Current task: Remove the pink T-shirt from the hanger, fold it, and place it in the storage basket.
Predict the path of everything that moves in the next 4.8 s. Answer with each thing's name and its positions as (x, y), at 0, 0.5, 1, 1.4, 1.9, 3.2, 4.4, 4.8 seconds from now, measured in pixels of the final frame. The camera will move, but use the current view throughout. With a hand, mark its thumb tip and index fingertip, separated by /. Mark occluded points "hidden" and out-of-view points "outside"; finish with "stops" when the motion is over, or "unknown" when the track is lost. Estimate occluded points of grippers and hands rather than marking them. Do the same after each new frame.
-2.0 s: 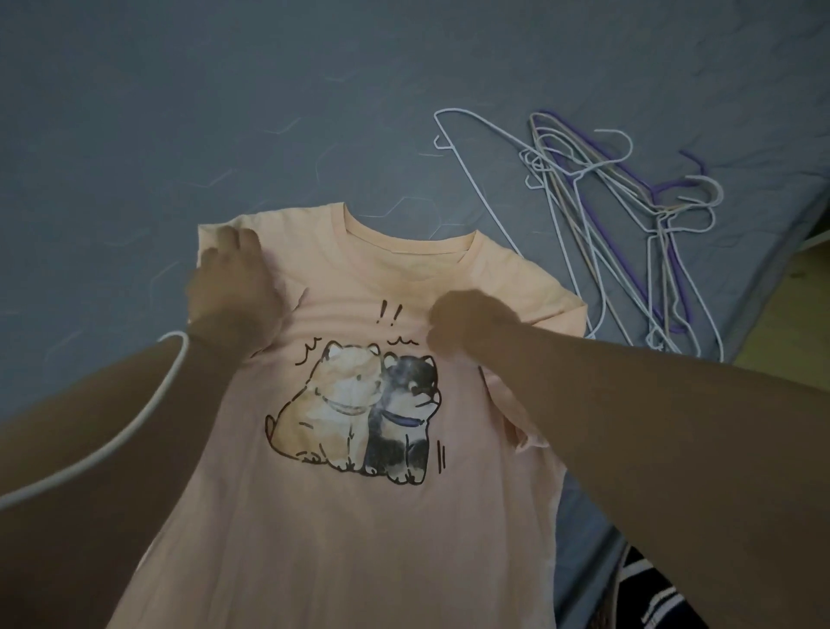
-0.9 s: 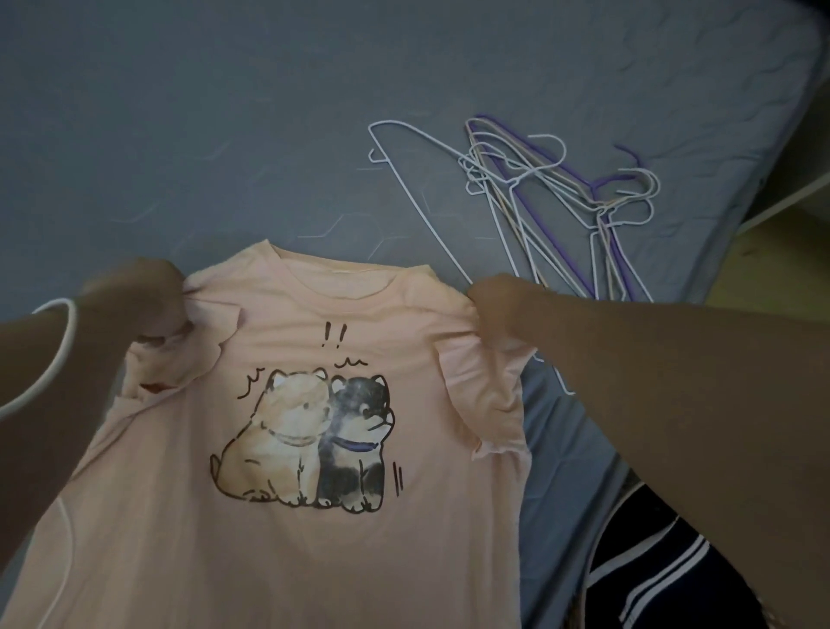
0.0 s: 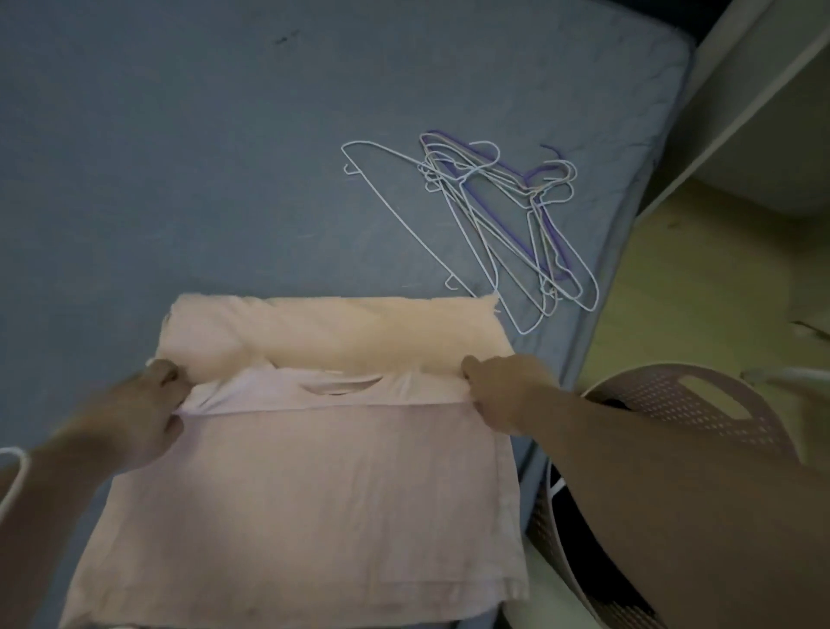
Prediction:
pink T-shirt: (324, 454) (324, 469) (323, 480) (326, 442) (330, 426) (528, 417) (443, 418) (444, 420)
left hand: (152, 436)/(170, 395) (93, 608)/(111, 551) (186, 622)/(218, 593) (335, 488)/(337, 481) (515, 375)/(529, 355) (592, 279)/(579, 276) (402, 396)/(344, 424) (422, 498)/(407, 503)
right hand: (474, 392)/(473, 371) (493, 565)/(469, 532) (452, 603)/(407, 562) (477, 490)/(491, 462) (482, 528)/(494, 521) (592, 464)/(590, 451) (517, 454)/(534, 458) (525, 469)/(533, 467)

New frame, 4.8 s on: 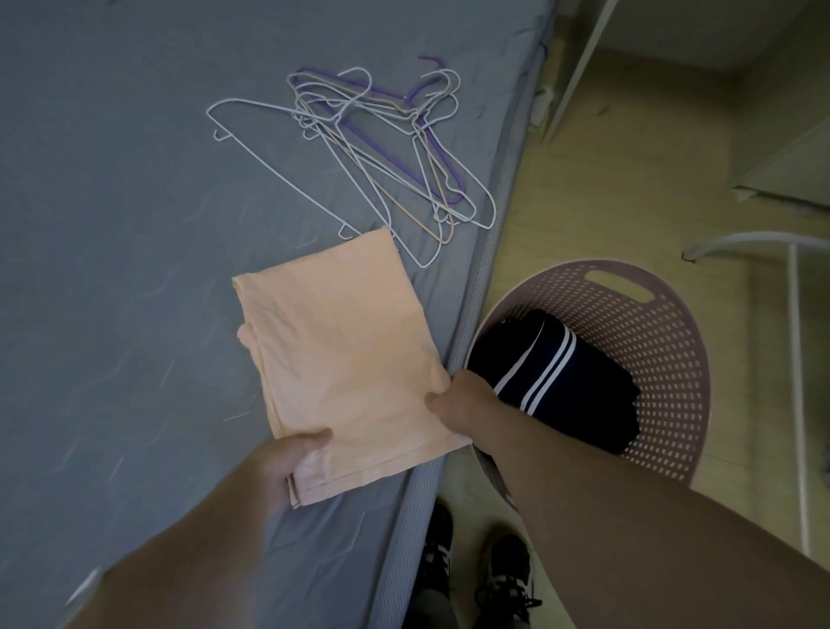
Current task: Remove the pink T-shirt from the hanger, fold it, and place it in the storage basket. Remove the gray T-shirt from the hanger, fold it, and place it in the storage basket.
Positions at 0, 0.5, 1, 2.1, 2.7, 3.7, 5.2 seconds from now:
pink T-shirt: (350, 367) (415, 343) (557, 358) (600, 385) (575, 388) (564, 391) hidden
left hand: (340, 440)/(333, 447) (429, 413)/(434, 406) (629, 446)/(623, 453) (564, 371)/(541, 354) (498, 354)/(522, 315) (492, 426)/(550, 355) unknown
right hand: (428, 394)/(444, 390) (520, 310)/(524, 308) (706, 320)/(698, 303) (656, 419)/(646, 392) (593, 471)/(610, 417) (577, 470)/(590, 388) unknown

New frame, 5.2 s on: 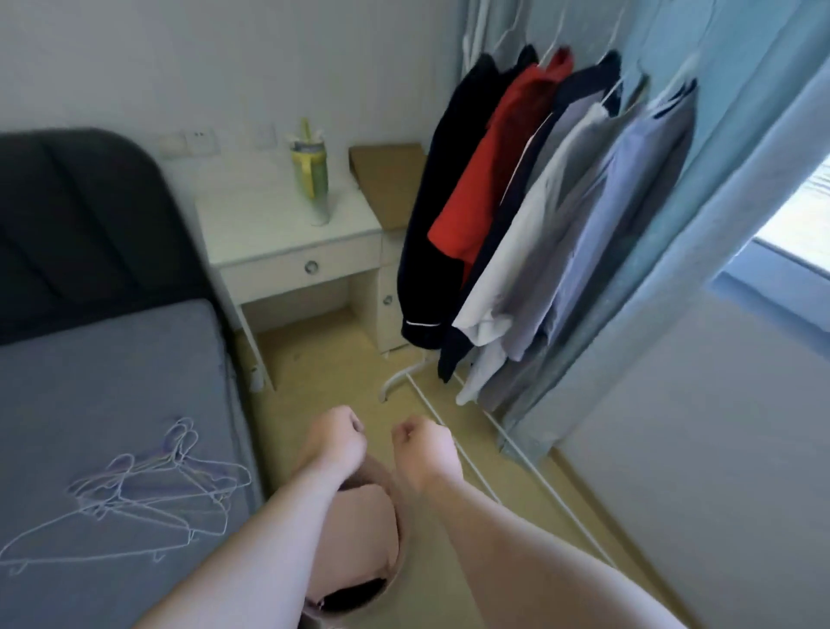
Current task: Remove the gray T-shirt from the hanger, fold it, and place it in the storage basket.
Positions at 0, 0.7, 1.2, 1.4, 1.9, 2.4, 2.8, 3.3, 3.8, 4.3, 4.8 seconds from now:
gray printed T-shirt: (610, 233) (610, 233) (619, 254) (612, 257) (641, 247) (671, 298) (642, 403) (522, 395) (453, 406) (381, 432) (380, 406)
cream plastic hanger: (674, 84) (674, 84) (686, 72) (680, 74) (713, 36) outside (610, 101) (451, 167) (413, 187) (384, 268) (357, 258)
left hand: (350, 435)/(363, 438) (510, 202)/(523, 213) (540, 146)/(548, 155) (541, 143)/(549, 151) (550, 132)/(560, 142) (560, 107)/(563, 111) (508, 142)/(513, 148) (382, 172)/(359, 153) (263, 190)/(282, 192) (208, 190)/(226, 201) (128, 206)/(167, 195)
right hand: (401, 424)/(399, 444) (672, 139)/(656, 159) (657, 98)/(654, 115) (648, 104)/(640, 116) (676, 84)/(678, 74) (733, 20)/(720, 29) (622, 175)/(612, 166) (542, 244)/(516, 229) (442, 213)/(489, 255) (396, 215)/(379, 247) (409, 209)/(400, 251)

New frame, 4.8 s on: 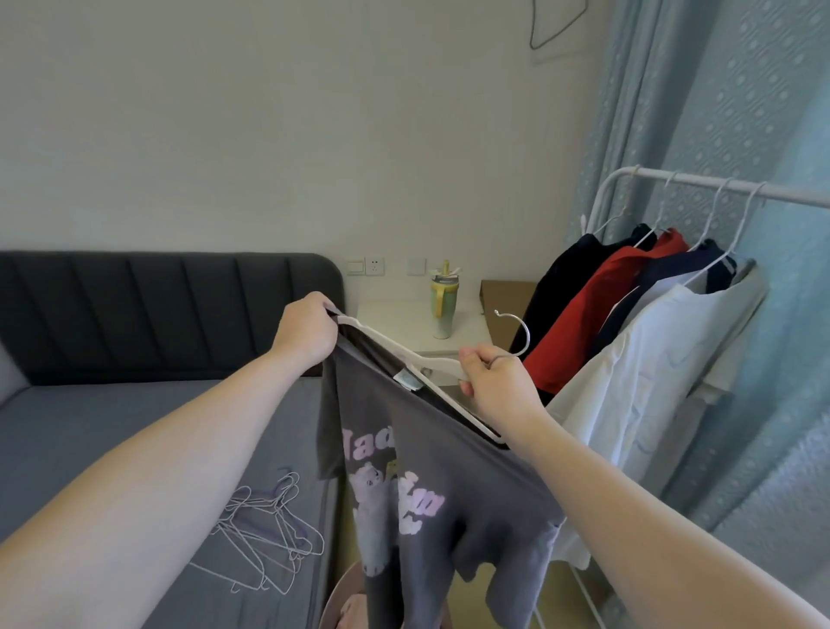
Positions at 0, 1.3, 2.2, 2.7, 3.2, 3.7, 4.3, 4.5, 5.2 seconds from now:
gray printed T-shirt: (421, 486) (326, 533) (162, 589) (194, 554) (194, 552) (142, 536) outside outside outside
cream plastic hanger: (428, 371) (331, 262) (272, 460) (250, 532) (250, 544) stops
left hand: (317, 318)/(337, 314) (347, 320)/(355, 346) (182, 497)/(189, 503) (172, 520)/(175, 511) (174, 487)/(171, 476) (7, 486)/(11, 473) outside outside outside
right hand: (468, 346)/(457, 372) (378, 368)/(371, 379) unknown

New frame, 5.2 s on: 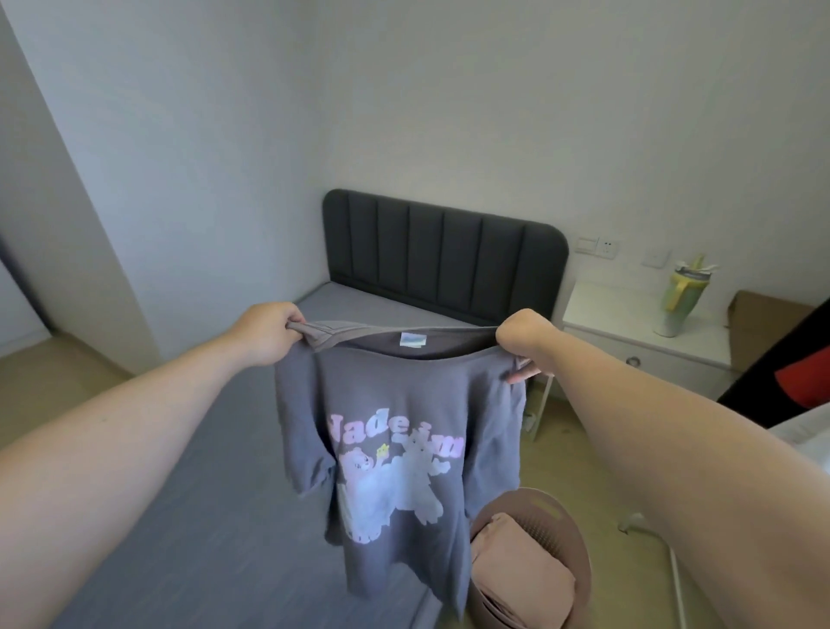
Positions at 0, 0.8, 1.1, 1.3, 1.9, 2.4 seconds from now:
gray printed T-shirt: (399, 454) (406, 448) (404, 461) (401, 447) (368, 484) (338, 535)
left hand: (296, 331)/(301, 332) (285, 367)/(288, 357) (259, 353)/(274, 351) (249, 349)/(262, 346) (244, 456)/(249, 438) (218, 449)/(226, 455)
right hand: (506, 342)/(499, 349) (556, 364)/(544, 365) (543, 369)/(539, 369) (545, 352)/(538, 341) (492, 456)/(490, 467) (471, 467)/(478, 479)

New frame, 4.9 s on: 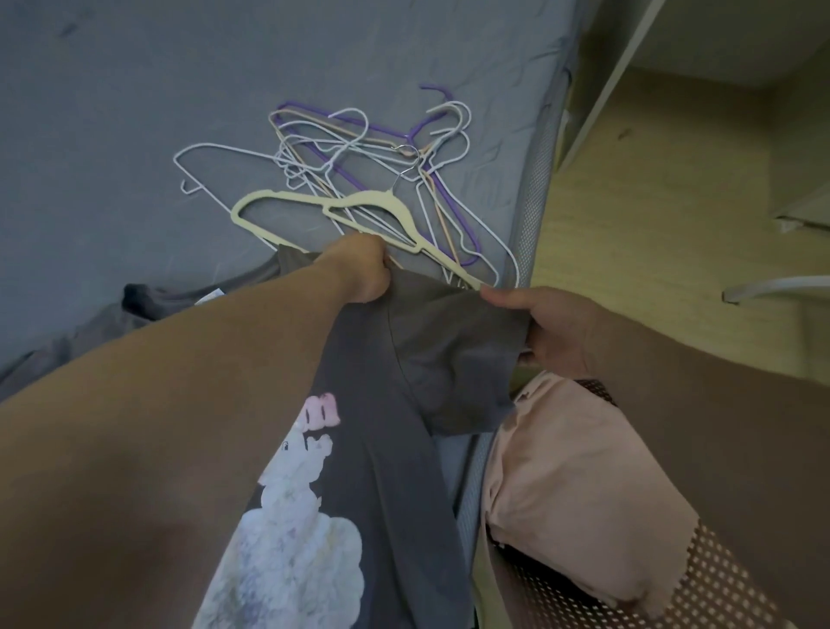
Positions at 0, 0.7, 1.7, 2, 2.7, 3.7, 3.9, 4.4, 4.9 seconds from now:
gray printed T-shirt: (331, 473) (336, 460) (246, 480) (237, 492) (241, 463) (210, 515) (188, 515) (228, 521) (238, 544)
left hand: (375, 269)/(374, 269) (399, 274)/(402, 273) (201, 342)/(209, 321) (146, 372)/(160, 347) outside outside outside (51, 487)/(42, 494) outside
right hand: (472, 305)/(472, 313) (500, 319)/(515, 331) (306, 414)/(340, 357) (321, 429)/(362, 367) (64, 528)/(64, 454) outside outside/(38, 488) (256, 462)/(276, 420) (408, 627)/(446, 586)

